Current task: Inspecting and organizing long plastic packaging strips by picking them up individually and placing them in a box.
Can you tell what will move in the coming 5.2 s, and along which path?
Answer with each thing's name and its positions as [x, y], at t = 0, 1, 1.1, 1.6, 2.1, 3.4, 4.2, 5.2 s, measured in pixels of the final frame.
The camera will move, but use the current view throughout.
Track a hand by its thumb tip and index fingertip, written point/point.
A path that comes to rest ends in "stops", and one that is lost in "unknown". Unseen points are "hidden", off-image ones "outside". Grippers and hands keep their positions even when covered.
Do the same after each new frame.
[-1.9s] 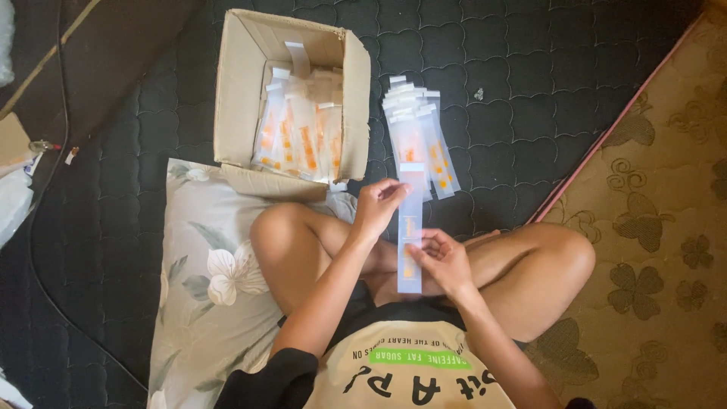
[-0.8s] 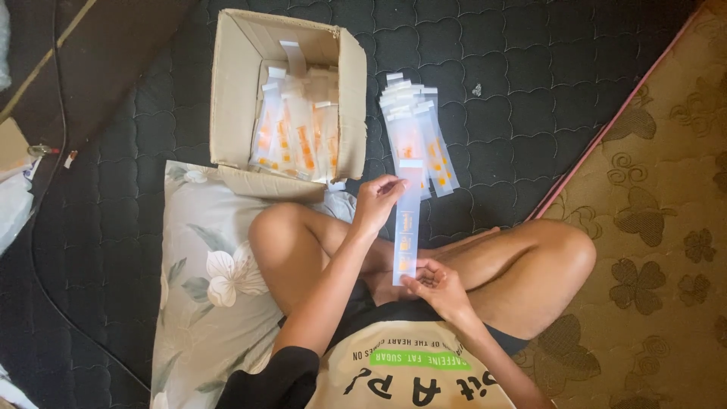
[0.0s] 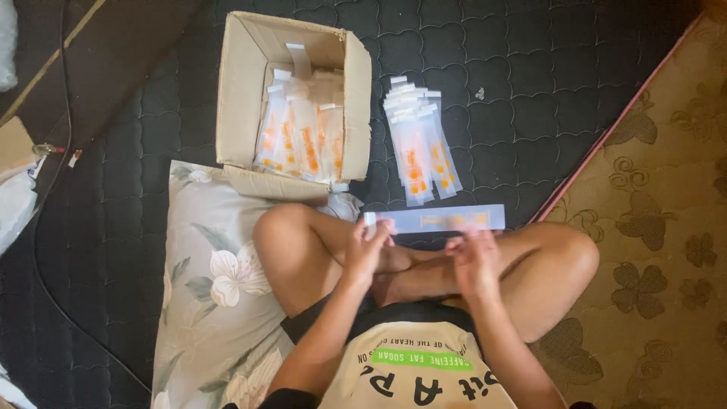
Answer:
translucent plastic strip with orange print: [435, 219] [408, 220] [408, 220] [409, 220] [416, 226] [415, 239] stops
left hand: [392, 224]/[391, 221] [367, 218]/[365, 214] [367, 218]/[365, 214] [369, 219]/[367, 216] [374, 236]/[372, 233] [409, 194]/[407, 192] [410, 194]/[408, 192] [411, 227]/[403, 208]
right hand: [469, 230]/[471, 231] [456, 224]/[461, 220] [455, 224]/[460, 220] [457, 225]/[463, 221] [463, 224]/[468, 220] [418, 281]/[419, 264] [417, 280]/[418, 266] [428, 263]/[426, 259]

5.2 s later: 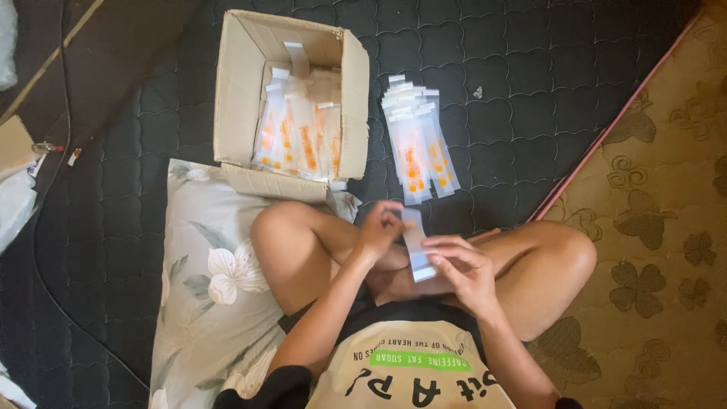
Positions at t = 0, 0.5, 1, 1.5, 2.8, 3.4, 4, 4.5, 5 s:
translucent plastic strip with orange print: [413, 231] [419, 251] [413, 225] [405, 218] [411, 166] [414, 161] [402, 158] stops
left hand: [409, 225]/[402, 206] [411, 233]/[412, 220] [409, 186]/[406, 185] [401, 178]/[399, 176] [410, 129]/[410, 130] [425, 130]/[404, 120] [297, 122]/[292, 117] [307, 142]/[307, 143] [309, 139]/[306, 139]
right hand: [426, 261]/[423, 256] [435, 234]/[422, 232] [424, 243]/[415, 243] [414, 272]/[406, 271] [421, 208]/[425, 201] [418, 204]/[429, 189] [307, 153]/[304, 145] [306, 134]/[323, 129] [325, 133]/[333, 124]

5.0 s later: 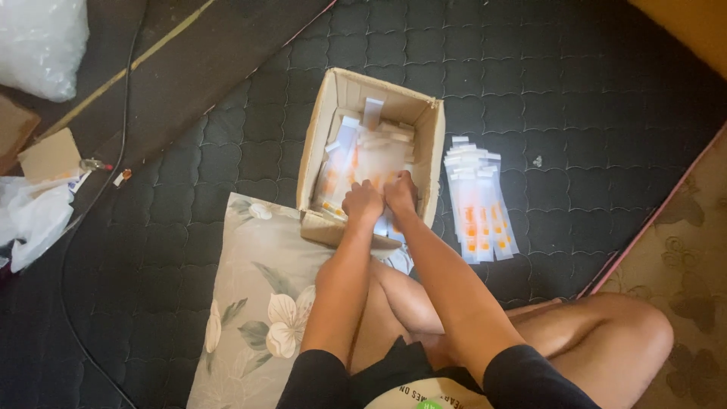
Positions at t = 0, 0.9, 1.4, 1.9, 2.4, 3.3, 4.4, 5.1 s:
translucent plastic strip with orange print: [383, 174] [488, 334] [525, 333] [502, 290] [492, 278] [491, 279] [513, 316] [493, 299]
left hand: [373, 191]/[367, 189] [451, 315]/[453, 313] [483, 308]/[484, 299] [450, 267]/[451, 261] [436, 260]/[435, 257] [431, 260]/[431, 253] [511, 295]/[509, 288] [487, 240]/[488, 239]
right hand: [388, 186]/[395, 178] [489, 329]/[486, 336] [486, 316]/[484, 306] [527, 304]/[527, 294] [558, 291]/[557, 281] [557, 294]/[557, 287] [517, 295]/[525, 265] [490, 344]/[493, 307]

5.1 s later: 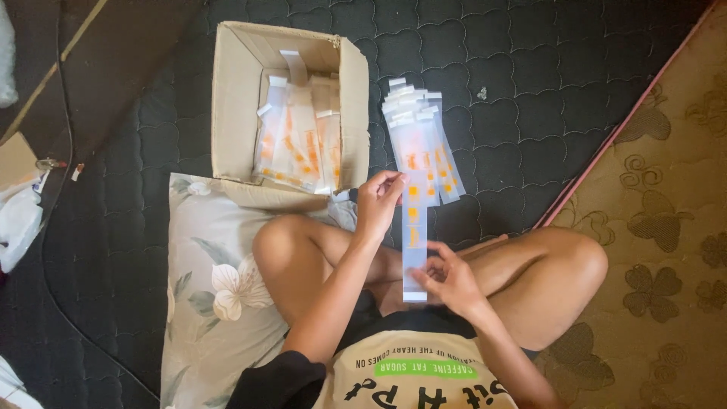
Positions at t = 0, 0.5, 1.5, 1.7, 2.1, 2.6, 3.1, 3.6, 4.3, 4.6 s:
translucent plastic strip with orange print: [415, 235] [417, 237] [435, 225] [446, 229] [468, 252] [444, 236] [427, 223] [427, 224] [449, 232] [431, 252]
left hand: [404, 178]/[406, 177] [406, 179]/[407, 177] [377, 202]/[374, 196] [378, 224]/[375, 220] [414, 251]/[412, 241] [384, 236]/[385, 231] [359, 223]/[359, 217] [359, 222]/[359, 218] [392, 273]/[389, 265] [414, 245]/[416, 237]
right hand: [413, 277]/[419, 243] [415, 286]/[419, 253] [477, 250]/[478, 242] [498, 235]/[495, 234] [414, 243]/[420, 237] [429, 234]/[437, 232] [454, 227]/[458, 226] [455, 228]/[457, 226] [469, 218]/[473, 211] [430, 231]/[436, 224]

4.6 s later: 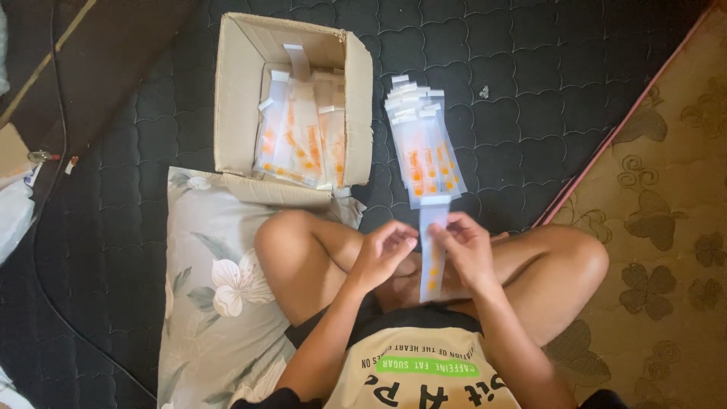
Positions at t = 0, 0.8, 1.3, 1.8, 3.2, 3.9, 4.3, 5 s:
translucent plastic strip with orange print: [433, 249] [420, 219] [417, 216] [416, 217] [425, 266] [411, 238] stops
left hand: [416, 242]/[419, 234] [415, 184]/[412, 183] [412, 183]/[411, 181] [411, 184]/[410, 182] [422, 241]/[419, 232] [409, 182]/[408, 186] stops
right hand: [432, 228]/[438, 221] [420, 270]/[422, 257] [419, 277]/[421, 260] [418, 278]/[420, 261] [437, 245]/[424, 242] [422, 282]/[417, 278] stops

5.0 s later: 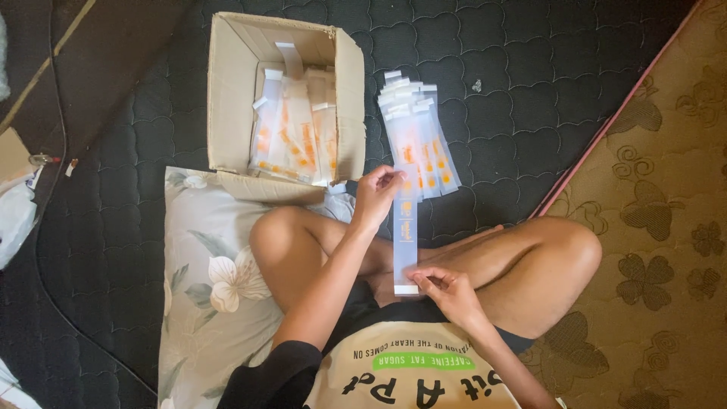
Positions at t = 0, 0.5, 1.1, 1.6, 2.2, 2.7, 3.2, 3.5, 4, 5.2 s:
translucent plastic strip with orange print: [406, 229] [437, 222] [440, 239] [428, 223] [428, 224] [445, 228] [413, 249] [414, 241] [410, 221] [404, 215]
left hand: [404, 175]/[404, 177] [375, 209]/[373, 207] [388, 236]/[386, 231] [363, 218]/[365, 218] [363, 221]/[366, 219] [383, 263]/[384, 258] [410, 220]/[407, 223] [412, 193]/[410, 200] [410, 177]/[408, 181] [386, 177]/[387, 178]
right hand: [416, 277]/[409, 272] [480, 234]/[503, 218] [415, 231]/[423, 226] [458, 224]/[465, 223] [458, 227]/[461, 225] [467, 214]/[472, 207] [408, 234]/[417, 212] [412, 251]/[418, 232] [411, 281]/[409, 264] [432, 273]/[430, 260]

